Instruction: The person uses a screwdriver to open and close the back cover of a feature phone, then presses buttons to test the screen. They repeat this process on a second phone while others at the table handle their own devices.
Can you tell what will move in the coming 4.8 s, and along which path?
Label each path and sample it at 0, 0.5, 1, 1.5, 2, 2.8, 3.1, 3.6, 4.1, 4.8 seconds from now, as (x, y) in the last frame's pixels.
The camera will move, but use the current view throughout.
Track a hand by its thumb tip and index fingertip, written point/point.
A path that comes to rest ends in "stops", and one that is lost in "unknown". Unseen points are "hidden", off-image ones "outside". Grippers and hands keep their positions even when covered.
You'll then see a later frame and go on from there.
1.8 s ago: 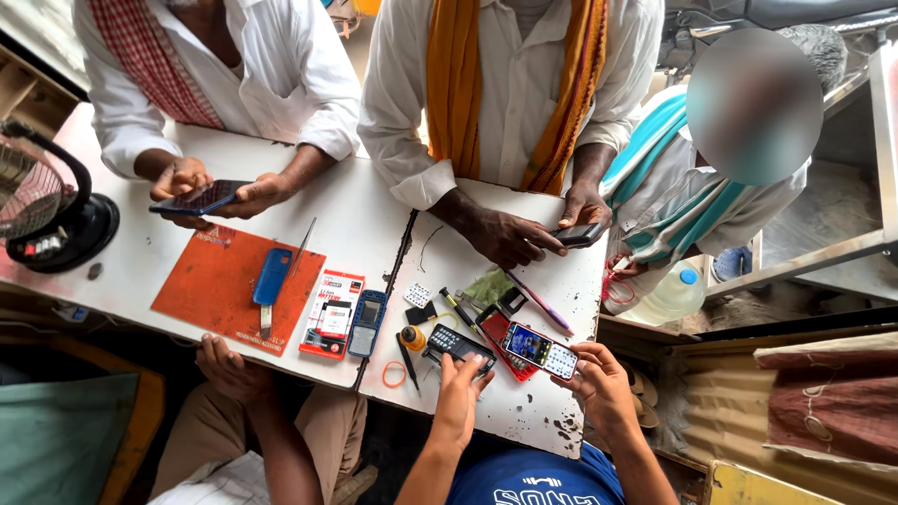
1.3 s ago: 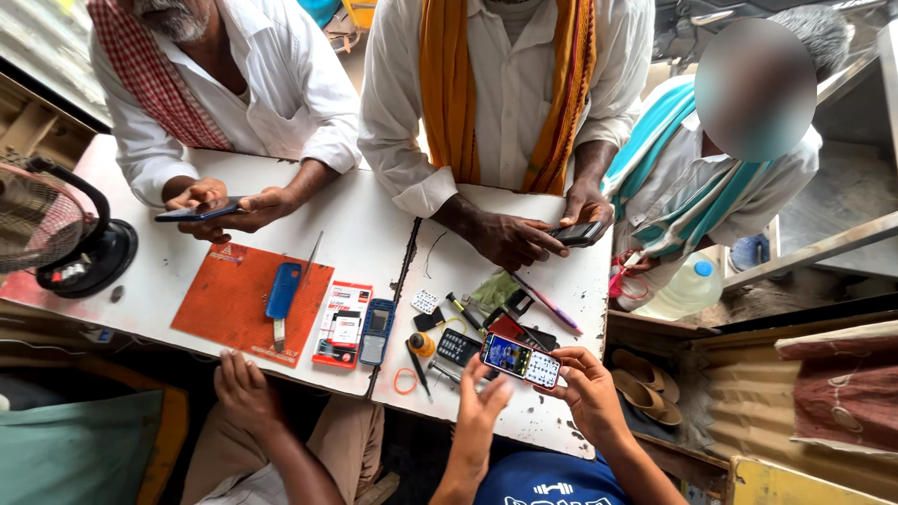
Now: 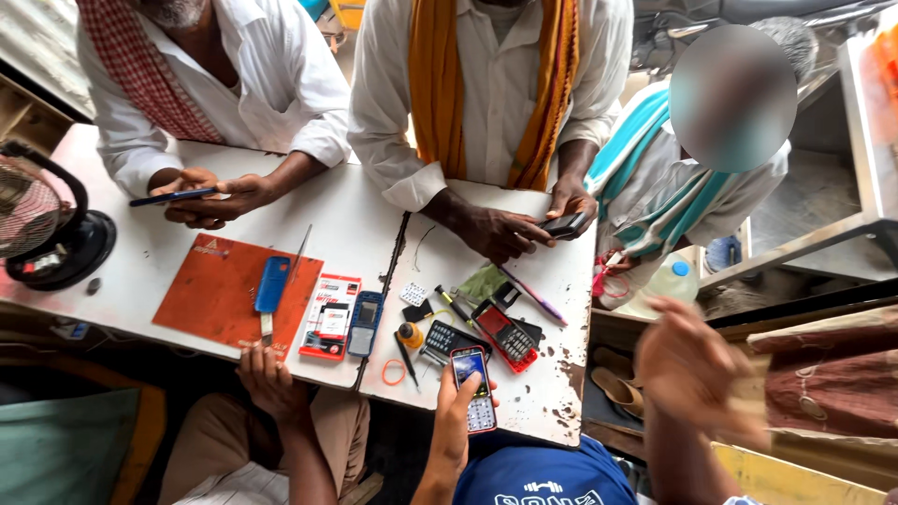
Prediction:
red feature phone with white keypad: (474, 391) (470, 388) (461, 383) (468, 358) (466, 354) (467, 345) (467, 345) (468, 349) (470, 357) (473, 369)
left hand: (473, 376)/(475, 361) (462, 370)/(471, 359) (453, 369)/(453, 354) (469, 383)/(439, 335) (465, 380)/(440, 336) (466, 372)/(442, 334) (467, 372)/(442, 335) (468, 376)/(444, 340) (468, 380)/(445, 342) (470, 391)/(448, 353)
right hand: (766, 448)/(750, 366) (518, 357)/(508, 331) (488, 385)/(479, 364) (487, 380)/(477, 355) (485, 375)/(477, 350) (473, 383)/(476, 337) (476, 383)/(477, 337) (479, 387)/(478, 341) (490, 386)/(478, 349) (496, 383)/(486, 364)

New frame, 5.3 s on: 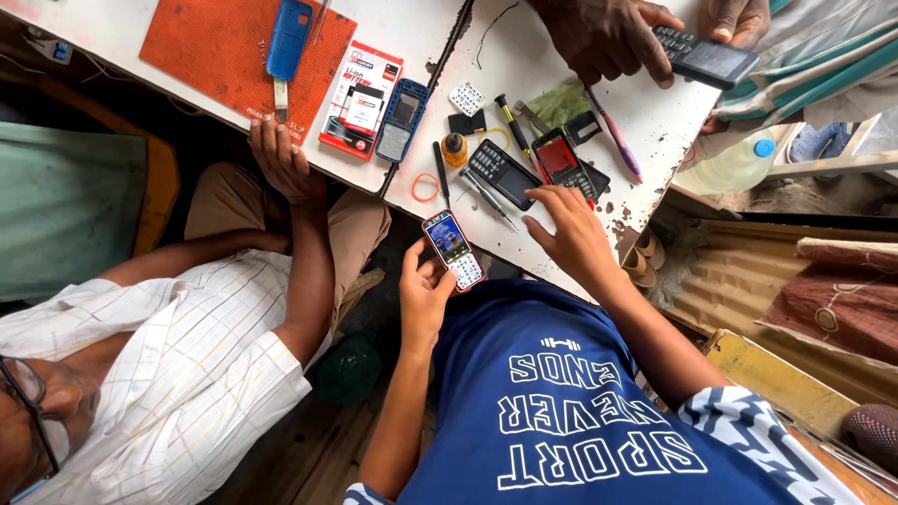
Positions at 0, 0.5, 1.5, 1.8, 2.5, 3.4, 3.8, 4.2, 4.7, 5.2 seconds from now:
red feature phone with white keypad: (453, 251) (482, 236) (501, 210) stops
black phone front cover with keypad: (504, 174) (501, 176) (565, 236) (521, 275) (457, 234) (556, 210) (558, 187) (560, 189) (562, 192) (603, 198)
black screwdriver with silver cap: (533, 121) (533, 121) (533, 121) (533, 121) hidden (644, 204) (627, 248) (616, 241) (611, 243) (615, 249)
left hand: (456, 270)/(435, 237) (482, 253)/(465, 220) (479, 231)/(472, 203) (474, 234)/(519, 253) (419, 233)/(449, 216) (534, 246)/(523, 186) (539, 239)/(526, 175) (538, 243)/(529, 175) (539, 242)/(529, 178) (554, 237)/(545, 187)
right hand: (526, 221)/(532, 192) (515, 207)/(525, 163) (569, 268)/(570, 216) (548, 288)/(520, 241) (503, 190)/(510, 169) (612, 228)/(691, 190) (595, 260)/(673, 248) (589, 250)/(660, 241) (579, 254)/(643, 244) (568, 256)/(630, 251)

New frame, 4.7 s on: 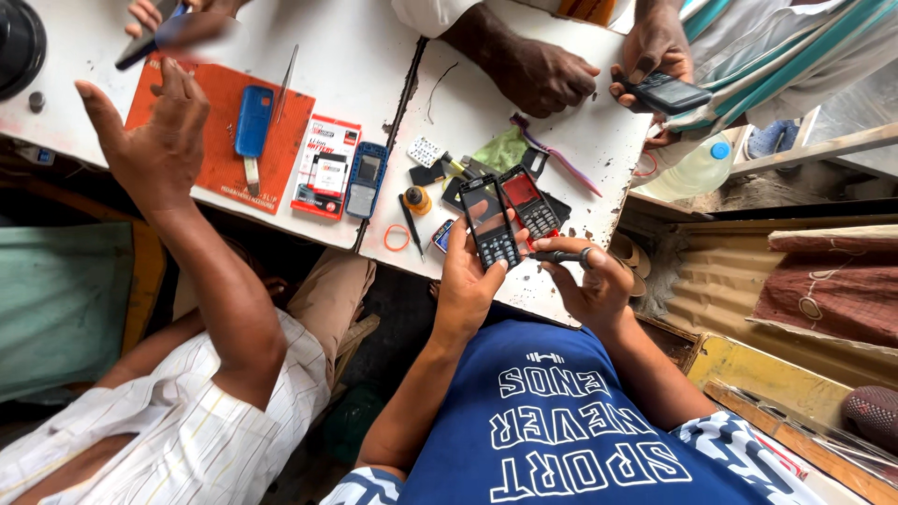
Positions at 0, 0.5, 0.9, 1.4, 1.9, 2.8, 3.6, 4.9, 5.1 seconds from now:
black screwdriver with silver cap: (561, 257) (565, 262) (567, 261) (575, 249) (575, 245) (561, 244) (573, 238) (537, 223) (538, 220)
left hand: (505, 263)/(485, 205) (519, 256)/(503, 210) (519, 255)/(503, 210) (519, 254)/(505, 208) (521, 249)/(508, 205) (513, 249)/(495, 206) (511, 254)/(495, 207) (517, 249)/(498, 209) (522, 250)/(499, 208)
right hand: (543, 269)/(591, 252) (532, 273)/(580, 261) (539, 273)/(579, 259) (544, 274)/(588, 250) (578, 262)/(580, 250) (567, 256)/(571, 243) (578, 248)/(595, 236) (528, 238)/(551, 205) (525, 236)/(551, 202)

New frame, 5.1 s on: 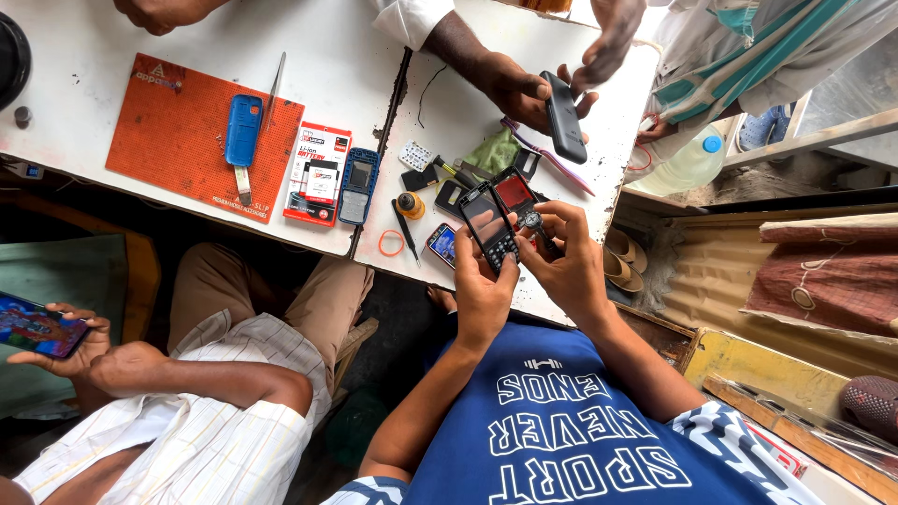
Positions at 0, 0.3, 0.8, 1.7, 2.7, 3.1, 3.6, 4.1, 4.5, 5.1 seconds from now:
black phone front cover with keypad: (488, 229) (490, 227) (493, 230) (491, 232) (494, 232) (493, 232) (486, 233) (465, 274) (439, 305) (433, 304)
black screwdriver with silver cap: (530, 224) (529, 228) (538, 233) (582, 228) (589, 231) (584, 231) (555, 244) (526, 269) (498, 285) (489, 283)
left hand: (516, 255)/(492, 214) (515, 255)/(493, 213) (518, 257)/(494, 215) (513, 260)/(492, 220) (517, 261)/(495, 217) (515, 260)/(495, 217) (509, 259)/(486, 218) (484, 293)/(469, 266) (460, 317)/(442, 298) (452, 320)/(436, 300)
right hand: (519, 241)/(543, 206) (518, 242)/(542, 206) (526, 244)/(553, 213) (588, 226)/(621, 190) (589, 229)/(632, 220) (585, 232)/(625, 222) (546, 256)/(583, 241) (517, 277)/(534, 258) (480, 310)/(494, 287) (476, 306)/(495, 285)

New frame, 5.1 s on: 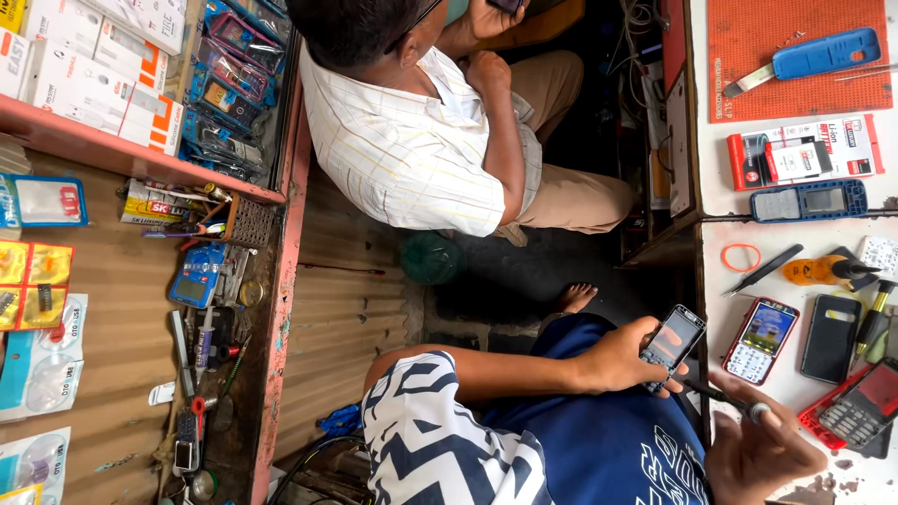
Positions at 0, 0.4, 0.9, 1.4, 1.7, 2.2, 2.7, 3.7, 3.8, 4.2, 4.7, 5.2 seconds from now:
red feature phone with white keypad: (759, 341) (759, 341) (759, 341) (759, 341) (759, 341) (745, 375) (743, 375) (763, 394) (762, 394) (831, 426) (865, 447) (871, 447)
black phone front cover with keypad: (671, 345) (702, 357) (746, 368) (717, 350) (746, 375) (798, 440) (787, 426) (817, 454) (829, 463) outside (884, 466) (887, 463)
black screwdriver with silver cap: (724, 398) (752, 425) outside outside outside stops
left hand: (666, 372)/(674, 346) (702, 395)/(705, 357) (738, 401)/(755, 371) (715, 353)/(735, 344) (744, 362)/(769, 351) (714, 408)/(767, 329) (716, 411)/(775, 342) (772, 348)/(818, 384) (779, 347)/(827, 380) (848, 384)/(895, 383) (869, 453)/outside (870, 473)/outside
right hand: (716, 401)/(773, 424) (755, 424)/(806, 451) (860, 456)/outside (832, 372)/(843, 354) (749, 398)/(757, 373) (776, 448)/(793, 439) (777, 433)/(795, 413) (786, 448)/(801, 426) (814, 472)/(824, 443) outside (814, 473)/outside (797, 458)/(889, 455)

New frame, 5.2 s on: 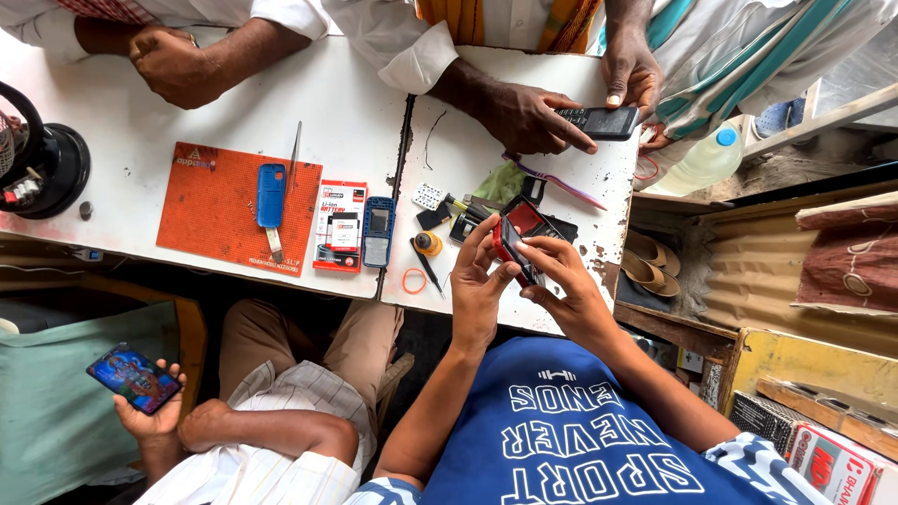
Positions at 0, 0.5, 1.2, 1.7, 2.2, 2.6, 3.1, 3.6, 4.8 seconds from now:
red feature phone with white keypad: (514, 252) (517, 259) (517, 259) (534, 271) (546, 271) (537, 275) (534, 278) (564, 241) (554, 265)
black phone front cover with keypad: (522, 251) (522, 256) (514, 252) (530, 259) (542, 256) (532, 260) (533, 263) (553, 231) (548, 256)
left hand: (523, 269)/(498, 218) (535, 268)/(503, 219) (510, 269)/(504, 246) (523, 271)/(521, 250) (503, 277)/(496, 256) (516, 282)/(499, 260) (516, 284)/(508, 268) (534, 259)/(520, 227) (529, 272)/(522, 250)
right hand: (519, 298)/(516, 249) (521, 302)/(523, 249) (535, 292)/(542, 243) (538, 267)/(547, 253) (566, 278)/(584, 240) (542, 282)/(549, 255) (540, 285)/(551, 252) (573, 251)/(581, 226) (557, 280)/(555, 253)

